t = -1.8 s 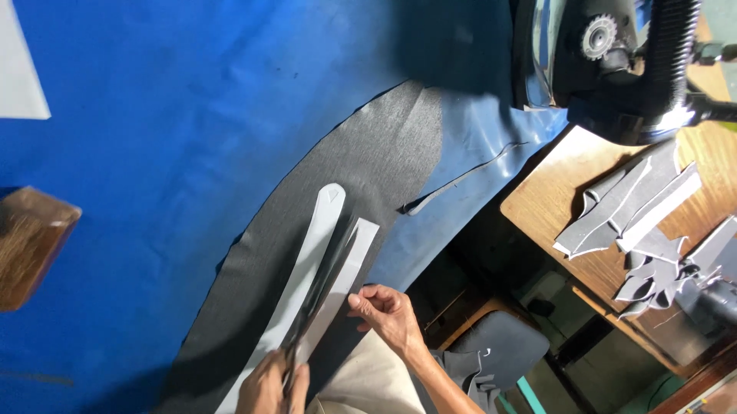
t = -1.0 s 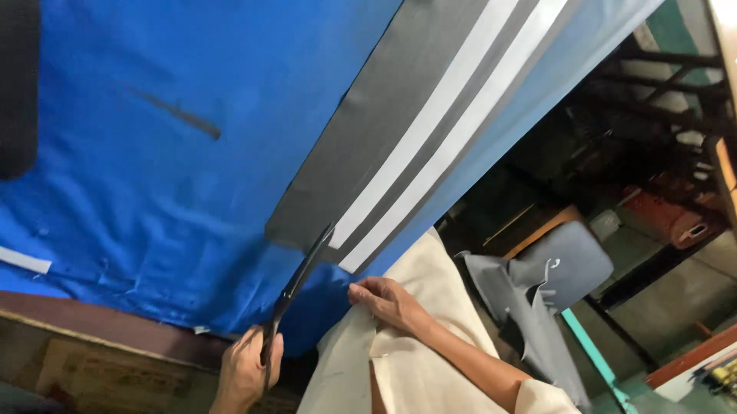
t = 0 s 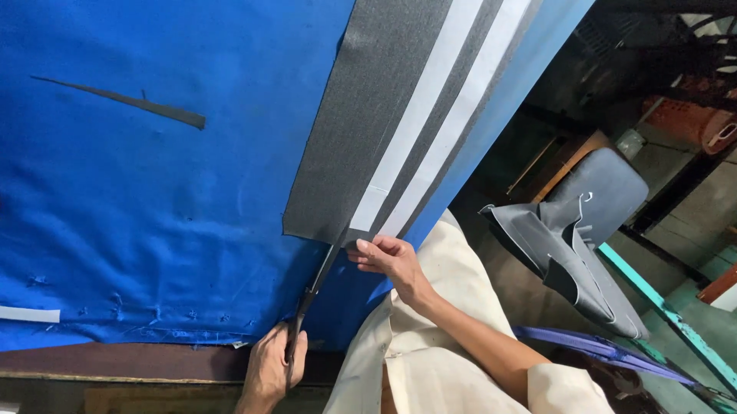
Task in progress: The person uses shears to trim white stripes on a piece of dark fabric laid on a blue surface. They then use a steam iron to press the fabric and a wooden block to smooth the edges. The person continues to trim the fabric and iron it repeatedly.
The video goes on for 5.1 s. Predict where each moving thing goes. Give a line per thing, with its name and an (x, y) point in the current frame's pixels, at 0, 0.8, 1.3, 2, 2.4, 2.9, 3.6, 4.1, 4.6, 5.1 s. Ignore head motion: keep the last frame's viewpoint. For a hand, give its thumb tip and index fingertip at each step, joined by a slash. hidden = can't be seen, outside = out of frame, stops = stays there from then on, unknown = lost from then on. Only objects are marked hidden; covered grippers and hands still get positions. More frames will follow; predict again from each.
large black shears: (310, 293) (308, 292) (314, 284) (320, 269) (328, 256) (335, 243) (343, 224) (358, 200) (368, 182) (381, 156)
dark fabric with round-tipped white stripe: (417, 109) (412, 117) (416, 112) (421, 90) (428, 74) (434, 63) outside stops
dark fabric strip with square-ended white stripe: (455, 121) (449, 131) (451, 130) (458, 110) (466, 94) (472, 84) (511, 15) stops
left hand: (302, 334)/(300, 333) (302, 331)/(300, 336) (308, 327)/(306, 328) (316, 310)/(314, 310) (327, 296)/(324, 296) (340, 277)/(336, 283) (347, 264)/(340, 274) (365, 238)/(357, 250) (376, 218)/(368, 233) (391, 195)/(385, 213)
right hand: (360, 244)/(360, 256) (361, 244)/(359, 254) (361, 245)/(361, 257) (360, 246)/(357, 258) (360, 245)/(359, 259) (361, 241)/(362, 259) (446, 122)/(459, 89) (442, 113)/(453, 77) (439, 120)/(450, 84) (439, 119)/(451, 84)

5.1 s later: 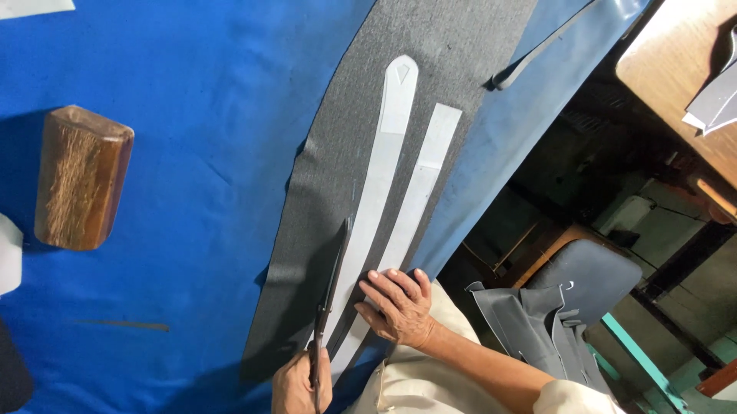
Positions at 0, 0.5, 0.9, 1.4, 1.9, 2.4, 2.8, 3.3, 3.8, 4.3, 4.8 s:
large black shears: (325, 309) (331, 292) (336, 276) (343, 258) (345, 244) (349, 229) (351, 222) (353, 212) (357, 213) (389, 172) (316, 241)
left hand: (328, 352)/(324, 363) (334, 334)/(333, 352) (342, 319)/(340, 337) (350, 300)/(349, 312) (355, 286)/(353, 297) (360, 272)/(359, 289) (365, 266)/(364, 287) (368, 256)/(365, 276) (378, 264)/(377, 280) (421, 216)/(427, 247) (364, 280)/(378, 290)
right hand: (359, 303)/(362, 283) (359, 304)/(362, 283) (359, 305)/(363, 284) (361, 306)/(363, 284) (364, 306)/(364, 286) (367, 311)/(363, 290) (373, 314)/(366, 291) (370, 311)/(367, 294) (381, 318)/(370, 291) (381, 307)/(368, 285) (391, 308)/(385, 292)

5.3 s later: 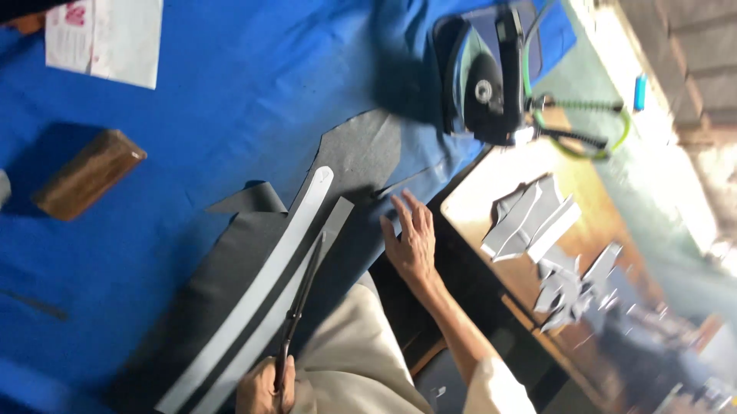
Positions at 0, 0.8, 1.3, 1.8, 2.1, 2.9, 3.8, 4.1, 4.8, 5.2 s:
large black shears: (295, 315) (409, 265) (423, 223) (421, 217) (420, 214) (416, 210) (388, 215) (334, 282) (243, 267) (292, 227)
tapered dark fabric offcut: hidden hidden hidden hidden hidden hidden (368, 154) (362, 159) (237, 65) (360, 68)
left hand: (291, 361)/(281, 380) (441, 289)/(449, 299) (451, 245)/(460, 246) (455, 229)/(468, 236) (458, 225)/(462, 229) (453, 222)/(467, 232) (423, 229)/(439, 249) (372, 294)/(386, 310) (273, 296)/(282, 314) (314, 262)/(317, 284)
right hand: (384, 220)/(393, 199) (406, 188)/(413, 184) (408, 182)/(409, 176) (399, 179)/(388, 158) (399, 178)/(390, 158) (404, 170)/(392, 159) (403, 167)/(395, 153) (365, 144)/(376, 129) (284, 81)/(251, 78) (407, 83)/(400, 81)

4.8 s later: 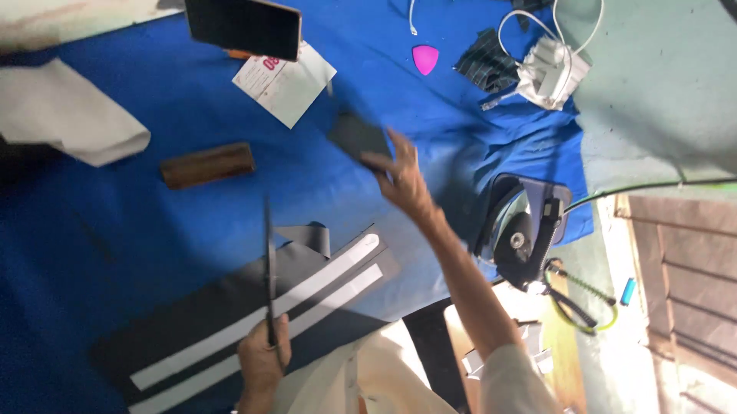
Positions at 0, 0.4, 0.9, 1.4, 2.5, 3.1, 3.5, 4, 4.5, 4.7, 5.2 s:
large black shears: (271, 282) (325, 268) (317, 260) (311, 260) (375, 272) (374, 272) (377, 264) (358, 282) (360, 270) (360, 271) (368, 254)
tapered dark fabric offcut: (359, 140) (433, 174) (445, 148) (384, 184) (380, 188) (379, 192) stops
left hand: (283, 319)/(281, 338) (331, 306)/(323, 326) (327, 302)/(322, 319) (318, 302)/(309, 320) (380, 304)/(375, 321) (377, 306)/(372, 322) (381, 298)/(374, 318) (364, 317)/(359, 327) (364, 305)/(362, 314) (363, 305)/(361, 320) (371, 287)/(365, 308)
right hand: (384, 165)/(366, 154) (464, 203)/(457, 197) (450, 155)/(459, 141) (425, 226)/(408, 207) (407, 222)/(400, 227) (405, 225)/(401, 233) (406, 226)/(406, 238) (399, 229)/(387, 229) stops

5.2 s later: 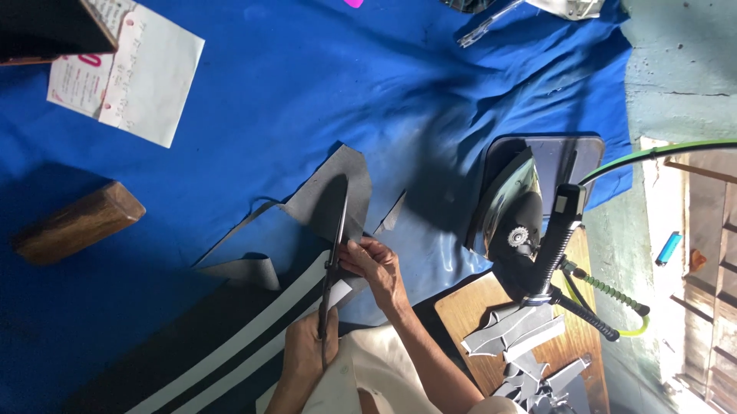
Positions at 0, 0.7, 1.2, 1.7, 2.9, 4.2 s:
large black shears: (332, 266) (337, 242) (310, 303) (308, 284) (290, 328) outside
tapered dark fabric offcut: (332, 195) (331, 197) (336, 198) (341, 200) (456, 253) (457, 256)
small dark fabric scrap with thin tail: hidden hidden hidden hidden (297, 205) (250, 215)
left hand: (338, 310)/(334, 333) (342, 287)/(338, 306) (319, 349)/(320, 356) (315, 331)/(317, 338) (296, 372)/(291, 380) outside
right hand: (351, 246)/(341, 241) (353, 243)/(341, 240) (339, 239)/(328, 247) (334, 244)/(327, 243) (445, 268)/(433, 269) (226, 237)/(236, 227)

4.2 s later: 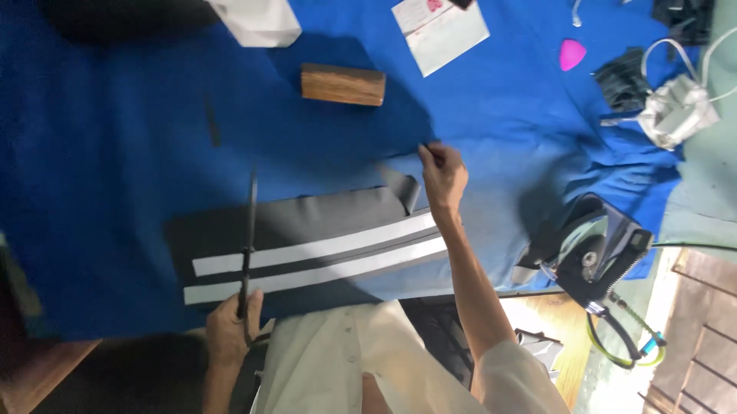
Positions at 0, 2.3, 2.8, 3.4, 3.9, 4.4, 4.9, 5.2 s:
large black shears: (248, 253) (107, 219) stops
dark fabric with round-tipped white stripe: (322, 247) (296, 262) (387, 196) (508, 107) (503, 118) stops
dark fabric strip with square-ended white stripe: (322, 275) (322, 275) (322, 275) (322, 275) (322, 275) (322, 275) (322, 275) (339, 270)
black steam iron: (599, 260) (599, 260) (599, 260) (599, 260) (597, 259) (615, 260) (526, 228) (520, 236)
left hand: (259, 293)/(250, 319) (120, 269)/(114, 276) unknown
right hand: (421, 147)/(426, 146) (419, 228)/(378, 230) (465, 283)/(494, 197) (519, 229)/(527, 221) (623, 235)/(627, 252) (624, 236)/(630, 253) (527, 199)/(530, 211) (524, 203)/(535, 192)

